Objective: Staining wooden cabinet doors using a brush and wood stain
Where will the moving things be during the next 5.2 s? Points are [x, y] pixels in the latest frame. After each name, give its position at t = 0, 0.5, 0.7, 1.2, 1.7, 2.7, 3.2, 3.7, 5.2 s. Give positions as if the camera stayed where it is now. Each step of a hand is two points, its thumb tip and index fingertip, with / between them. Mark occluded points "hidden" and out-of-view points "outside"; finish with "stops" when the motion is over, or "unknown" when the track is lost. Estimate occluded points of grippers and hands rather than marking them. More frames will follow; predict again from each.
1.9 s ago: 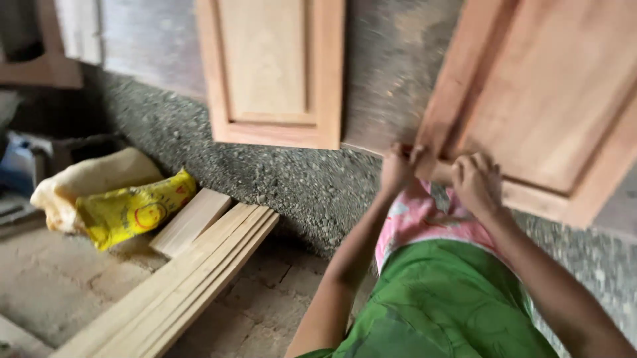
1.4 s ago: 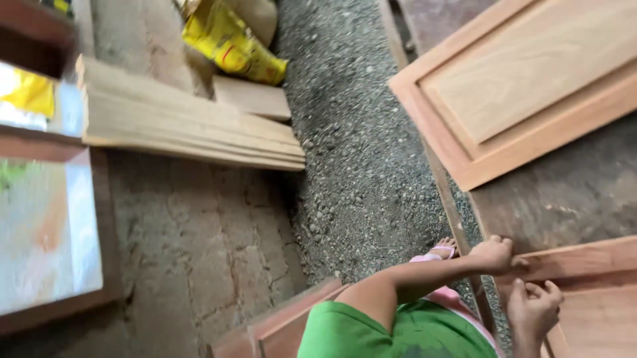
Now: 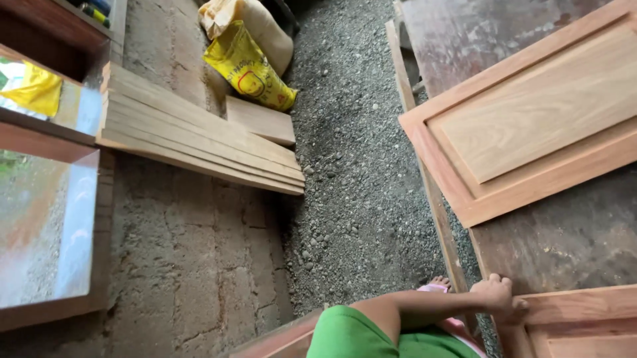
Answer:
left hand: [530, 302]/[506, 289] [528, 302]/[504, 286] [529, 300]/[505, 286] [526, 301]/[502, 285] [508, 310]/[507, 295] [524, 305]/[508, 277] [385, 222]/[383, 228] [358, 130]/[373, 101] outside

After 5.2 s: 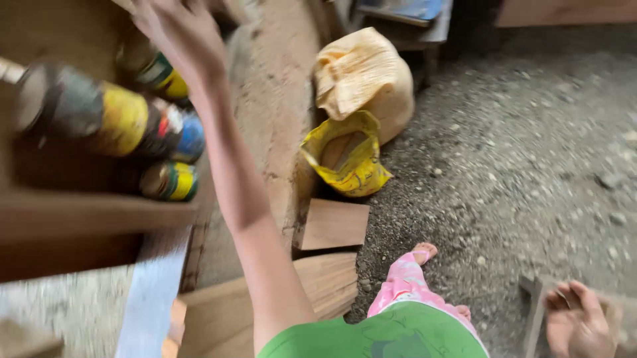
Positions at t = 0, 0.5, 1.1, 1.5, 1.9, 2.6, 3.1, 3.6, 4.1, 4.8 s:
left hand: [254, 4]/[268, 4] outside outside outside outside outside outside outside outside outside
right hand: [583, 289]/[573, 287] outside outside outside outside outside outside outside outside outside

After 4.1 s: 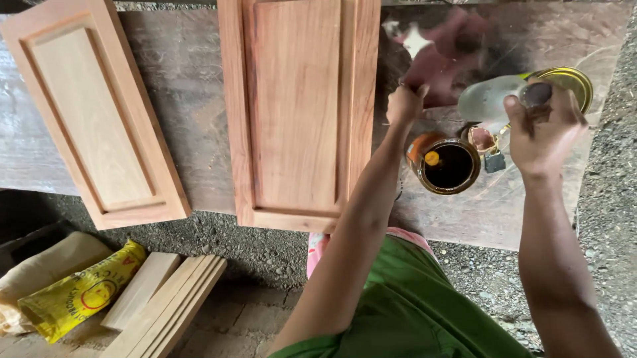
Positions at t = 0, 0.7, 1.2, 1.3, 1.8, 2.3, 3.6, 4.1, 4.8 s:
maroon sandpaper sheet with cut-outs: [443, 62] [444, 71] [435, 72] [448, 61] [432, 95] stops
clear bottle with dark cap: [498, 101] [461, 87] [461, 104] [470, 107] [468, 112] stops
left hand: [426, 85]/[410, 88] [432, 104]/[419, 105] [420, 113]/[415, 95] [443, 118]/[441, 104] [396, 128]/[401, 119] [231, 198]/[239, 213] [285, 227]/[286, 205] [316, 139]/[314, 120] [322, 53]/[305, 56]
right hand: [510, 93]/[532, 86] [463, 81]/[480, 71] [474, 98]/[486, 88] [481, 104]/[498, 101] [482, 109]/[515, 81] [441, 198]/[432, 202] [324, 229]/[340, 227] [362, 227]/[366, 223] [366, 213]/[368, 209]

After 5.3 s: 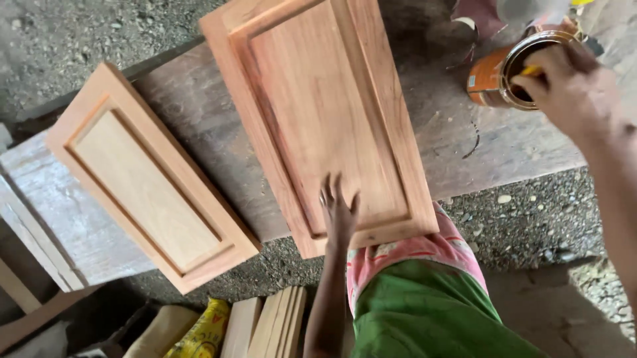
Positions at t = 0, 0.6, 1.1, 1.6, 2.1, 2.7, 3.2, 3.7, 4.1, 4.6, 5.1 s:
open orange can of wood stain: [516, 76] [516, 76] [516, 76] [516, 76] [516, 76] [525, 72] [524, 64] [506, 63] [519, 67] [522, 76] [515, 77]
yellow-handled paintbrush: [532, 72] [551, 89] [553, 78] [558, 68] [556, 52] [546, 63] [548, 42] [523, 33] [536, 63] [599, 90] [555, 87]
left hand: [357, 190]/[339, 172] [353, 248]/[345, 236] [364, 251]/[361, 242] [375, 242]/[347, 238] [371, 238]/[349, 232] [537, 121]/[502, 68] [549, 123]/[498, 56] [533, 107]/[503, 59] [539, 120]/[494, 81] [546, 134]/[493, 79] [540, 132]/[488, 79]
right hand: [515, 76]/[539, 61] [530, 92]/[559, 50] [539, 83]/[558, 49] [565, 70]/[562, 67] [527, 67]/[546, 29] [544, 79]/[547, 56] [528, 60]/[563, 47] [509, 42]/[519, 29] [520, 78]/[542, 52] [610, 78]/[628, 72] [549, 80]/[560, 84]

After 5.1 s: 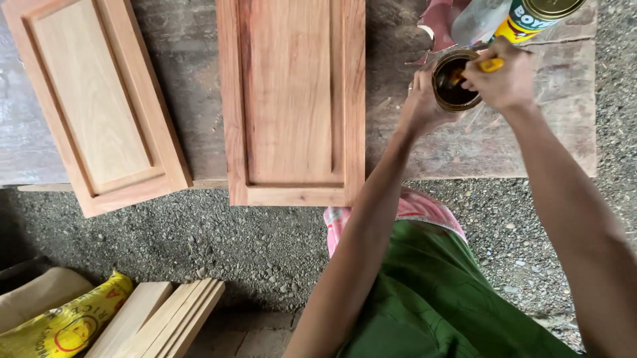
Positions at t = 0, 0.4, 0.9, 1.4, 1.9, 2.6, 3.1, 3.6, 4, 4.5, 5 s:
yellow-handled paintbrush: [476, 70] [476, 67] [475, 67] [484, 89] [487, 76] [513, 79] [518, 78] [507, 85] [506, 58] [513, 72] [541, 70]
left hand: [462, 115]/[434, 62] [464, 112]/[432, 63] [463, 117]/[433, 62] [462, 114]/[435, 61] [462, 116]/[435, 63] [476, 109]/[444, 56] [471, 114]/[434, 58] stops
right hand: [473, 63]/[479, 66] [458, 64]/[476, 64] [470, 60]/[480, 63] [481, 74]/[483, 82] [485, 63]/[502, 66] [514, 68]/[531, 70] [520, 66]/[538, 62] [498, 74]/[519, 74] [526, 34]/[521, 46] [538, 46]/[547, 47] [580, 46]/[558, 72]

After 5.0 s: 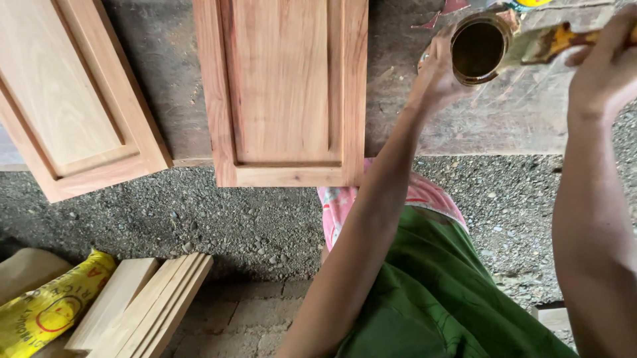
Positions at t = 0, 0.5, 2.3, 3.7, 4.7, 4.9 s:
yellow-handled paintbrush: [572, 39] [534, 53] [368, 66] [259, 103] [245, 111] [259, 114]
left hand: [481, 87]/[450, 23] [484, 84]/[457, 22] [217, 192]/[226, 188] [197, 141]/[202, 147] [207, 151]/[208, 155] [213, 149]/[214, 150]
right hand: [623, 12]/[590, 42] [537, 18]/[521, 24] [364, 52]/[364, 55] [261, 88]/[276, 88] [242, 98]/[262, 100] [261, 102]/[277, 100]

